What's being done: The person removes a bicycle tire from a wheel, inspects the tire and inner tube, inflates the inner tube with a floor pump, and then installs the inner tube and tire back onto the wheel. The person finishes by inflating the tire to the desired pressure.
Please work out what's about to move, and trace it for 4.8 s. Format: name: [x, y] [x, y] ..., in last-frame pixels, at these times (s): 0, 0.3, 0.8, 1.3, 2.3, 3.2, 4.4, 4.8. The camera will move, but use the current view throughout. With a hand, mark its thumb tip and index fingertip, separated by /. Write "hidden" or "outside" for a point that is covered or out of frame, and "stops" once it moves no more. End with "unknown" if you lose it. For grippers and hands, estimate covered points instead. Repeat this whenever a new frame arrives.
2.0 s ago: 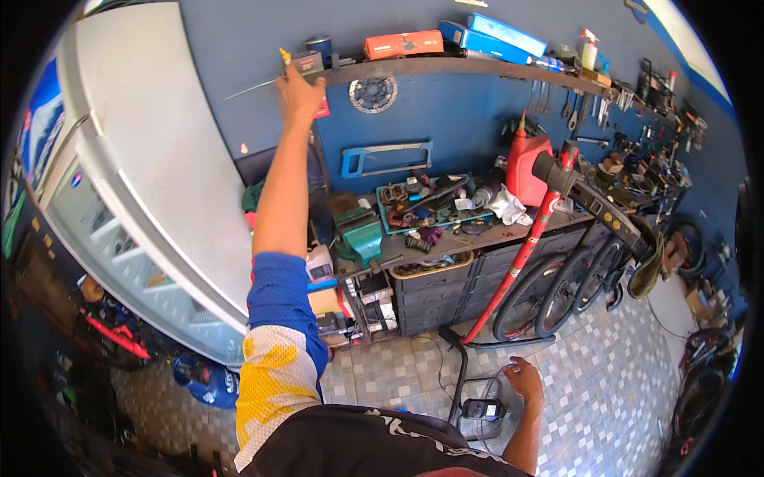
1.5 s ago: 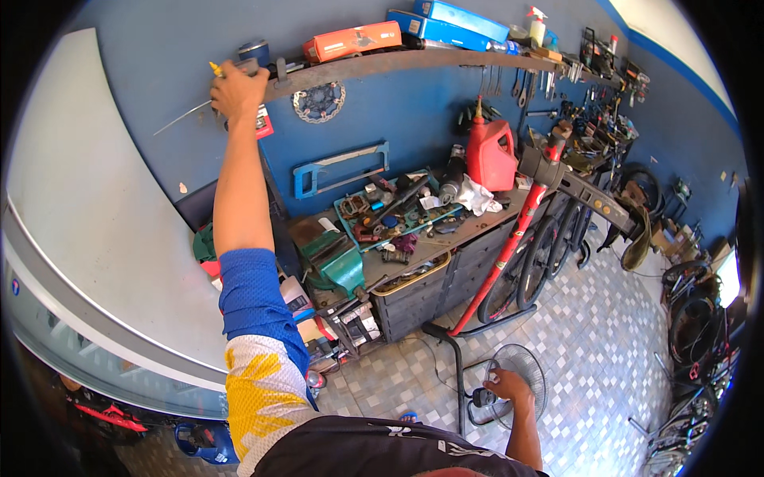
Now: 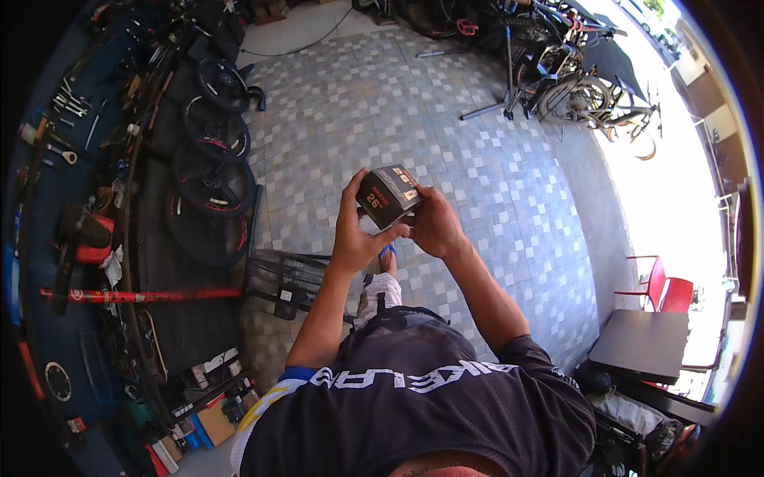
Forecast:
small cardboard inner tube box: [388, 197] [374, 120] [371, 55] [339, 20] outside outside [172, 20] [163, 27]
left hand: [404, 227]/[361, 170] [379, 125]/[354, 87] [381, 45]/[371, 17] [357, 6]/outside outside outside [185, 0]/[171, 2] outside
right hand: [421, 183]/[398, 179] [393, 98]/[389, 96] [380, 32]/[386, 30] [356, 0]/outside outside outside outside outside

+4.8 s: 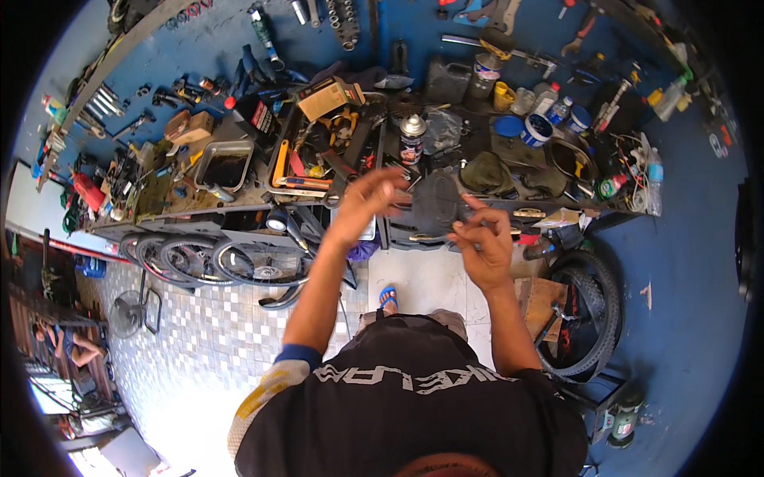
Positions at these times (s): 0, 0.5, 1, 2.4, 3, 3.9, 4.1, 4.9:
black rubber inner tube: [437, 203] [370, 232] [359, 283] [329, 368] [338, 398] [310, 415] [302, 422] [342, 437]
left hand: [389, 180]/[394, 167] [353, 220]/[358, 207] [351, 269]/[326, 272] [332, 374]/[313, 364] [352, 403]/[319, 397] [291, 441]/[281, 429] [276, 453]/[270, 440] outside
right hand: [447, 237]/[451, 234] [396, 233]/[389, 218] [383, 281]/[379, 271] [405, 186]/[402, 168] [359, 398]/[324, 389] [337, 369]/[326, 361] [340, 377]/[329, 371] [352, 345]/[347, 343]

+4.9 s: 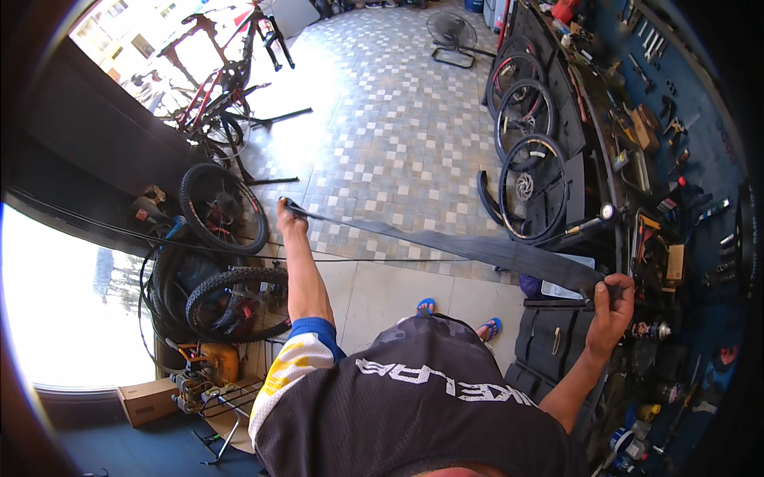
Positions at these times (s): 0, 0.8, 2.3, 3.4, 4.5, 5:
black rubber inner tube: [454, 244] [467, 252] [457, 192] [445, 192] [469, 201] [492, 198]
left hand: [280, 194]/[282, 199] [279, 230]/[284, 229] [459, 202]/[462, 177] [462, 210]/[457, 181] [460, 206]/[472, 197] [478, 216]/[494, 207]
right hand: [603, 281]/[608, 277] [649, 273]/[655, 263] [463, 209]/[468, 204] [463, 204]/[475, 188] [477, 211]/[489, 201] [486, 218]/[496, 201]

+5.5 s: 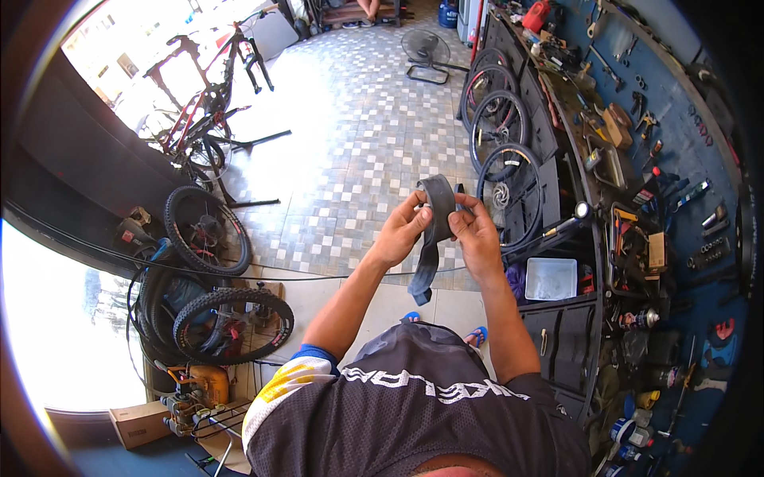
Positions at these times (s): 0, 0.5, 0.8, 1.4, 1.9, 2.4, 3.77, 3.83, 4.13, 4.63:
black rubber inner tube: [438, 212] [419, 220] [369, 204] [354, 208] [341, 212] [413, 259] [455, 234] [465, 235] [500, 244] [543, 265]
left hand: [430, 208]/[437, 196] [340, 161]/[331, 171] [283, 112]/[279, 124] [182, 113]/[181, 119] [187, 129]/[179, 146] [422, 248]/[420, 240] [472, 229]/[462, 248] [480, 231]/[469, 250] [516, 245]/[500, 260] [558, 270]/[541, 282]
right hand: [452, 216]/[452, 200] [497, 227]/[493, 219] [450, 306]/[449, 295] [500, 316]/[487, 304] [517, 272]/[510, 278] [431, 269]/[432, 226] [486, 226]/[480, 243] [494, 229]/[487, 248] [526, 252]/[519, 263] [556, 280]/[547, 290]

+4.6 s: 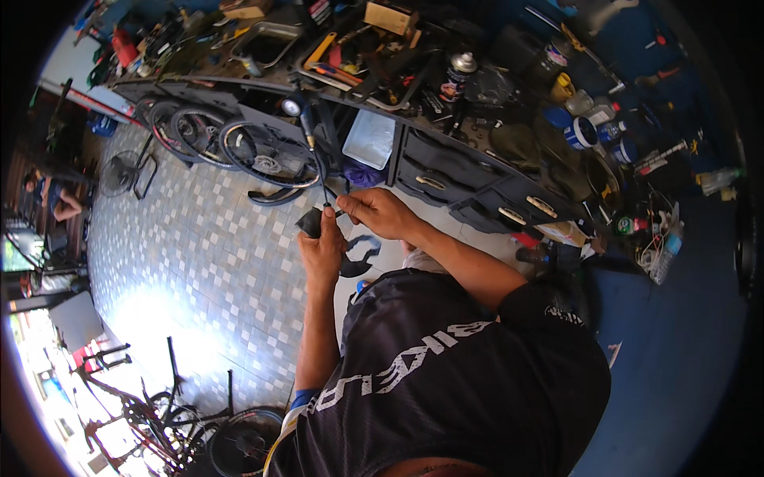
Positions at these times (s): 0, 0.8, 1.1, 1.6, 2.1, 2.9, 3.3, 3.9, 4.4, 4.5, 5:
black rubber inner tube: [314, 224] [389, 144] [399, 141] [403, 137] [358, 165] [268, 309] [269, 298] [275, 353] [294, 449] stops
tire inflator with pressure gauge and hose: [295, 110] [295, 110] [295, 110] [295, 110] [295, 110] [302, 121] [312, 107] [237, 260] [294, 392] [296, 397] [288, 404]
left hand: [325, 207]/[333, 232] [407, 135]/[407, 160] [416, 132]/[415, 155] [419, 127]/[419, 149] [368, 153]/[372, 174] [244, 289]/[260, 293] [242, 295]/[252, 300] [242, 357]/[248, 361] [276, 427]/[280, 435] [278, 435]/[282, 437] [280, 447]/[285, 436]
right hand: [338, 211]/[349, 218] [425, 144]/[422, 143] [431, 144]/[429, 138] [435, 136]/[434, 134] [502, 143]/[505, 137] [313, 124]/[323, 115] [299, 123]/[302, 122] [256, 279]/[243, 277] [303, 370]/[284, 374] [306, 377]/[287, 379] [307, 388]/[288, 390]

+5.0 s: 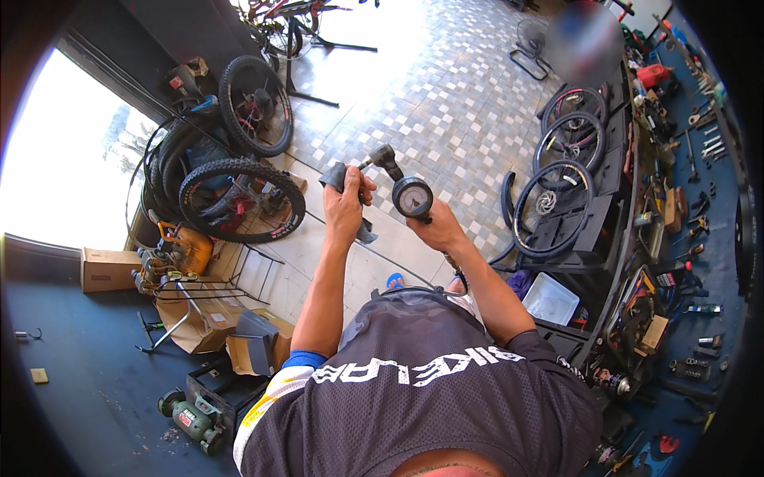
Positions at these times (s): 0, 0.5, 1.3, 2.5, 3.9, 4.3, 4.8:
black rubber inner tube: [337, 180] [353, 175] [352, 184] [361, 171] [454, 172] [473, 182] [563, 183]
tire inflator with pressure gauge and hose: [412, 198] [415, 201] [416, 212] [428, 219] [622, 252] [609, 254] [619, 245]
left hand: [354, 165]/[363, 176] [369, 161]/[375, 179] [369, 169]/[374, 185] [380, 169]/[383, 184] [460, 181]/[440, 179] [477, 181]/[467, 186] [561, 187]/[552, 186]
right hand: [410, 219]/[408, 196] [409, 220]/[410, 219] [410, 230]/[410, 226] [413, 233]/[414, 231] [606, 245]/[600, 249] [590, 253]/[589, 265] [563, 197]/[558, 191]

